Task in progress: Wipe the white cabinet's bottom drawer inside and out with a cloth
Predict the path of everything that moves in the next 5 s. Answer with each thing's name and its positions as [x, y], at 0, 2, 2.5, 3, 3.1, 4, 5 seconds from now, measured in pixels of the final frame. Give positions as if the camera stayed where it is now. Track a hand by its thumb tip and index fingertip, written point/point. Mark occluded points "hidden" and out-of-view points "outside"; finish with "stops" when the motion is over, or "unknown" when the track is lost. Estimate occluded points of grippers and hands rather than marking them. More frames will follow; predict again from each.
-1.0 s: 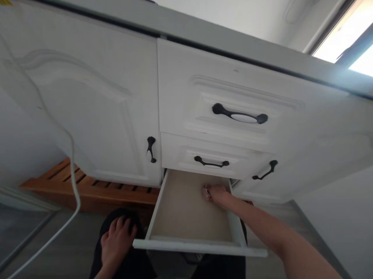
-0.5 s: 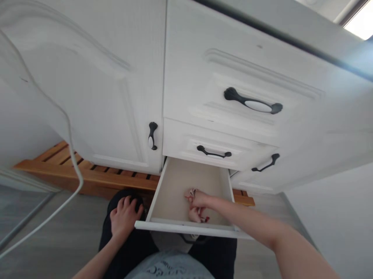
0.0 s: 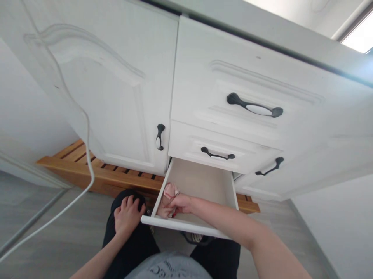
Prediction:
pink cloth: [168, 201] hidden hidden [253, 189] [239, 180] [160, 167] [218, 188]
white drawer with black handle: [195, 226] hidden hidden [203, 175] stops
left hand: [143, 205]/[140, 203] [143, 208]/[143, 202] [143, 207]/[142, 203] [143, 207]/[141, 203] [144, 206]/[142, 202] [151, 209]/[150, 208] [130, 206]/[126, 201]

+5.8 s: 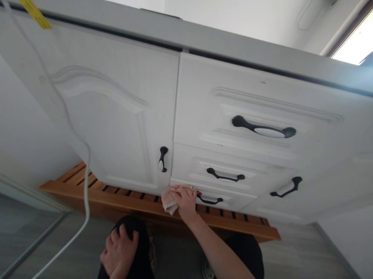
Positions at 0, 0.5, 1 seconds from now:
pink cloth: [173, 199] [181, 210] [196, 216]
left hand: [132, 229]/[123, 227] [136, 228]/[126, 228] [139, 225]/[130, 224]
right hand: [173, 199]/[171, 194] [181, 209]/[180, 208] [194, 209]/[190, 208]

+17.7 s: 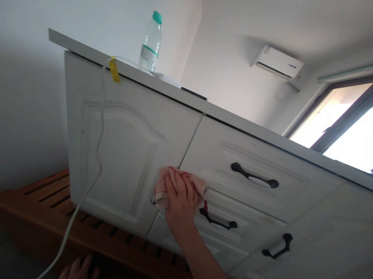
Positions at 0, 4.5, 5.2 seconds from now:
pink cloth: [175, 188] [228, 240] [255, 249]
right hand: [173, 193]/[169, 177] [223, 242]/[209, 239] [247, 248]/[240, 240]

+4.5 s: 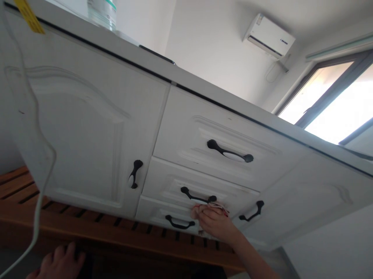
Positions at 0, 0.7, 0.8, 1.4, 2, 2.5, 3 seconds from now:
pink cloth: [209, 212] [232, 216] [224, 222] [142, 205] [220, 230] [211, 232] [198, 241]
white drawer with black handle: [180, 219] [180, 219] [180, 219] [180, 219] [180, 219] [183, 224] [179, 252]
right hand: [204, 214]/[191, 213] [225, 216]/[220, 211] [219, 223]/[214, 218] [138, 211]/[128, 200] [219, 236]/[210, 224] [216, 241]/[213, 225] [203, 247]/[201, 231]

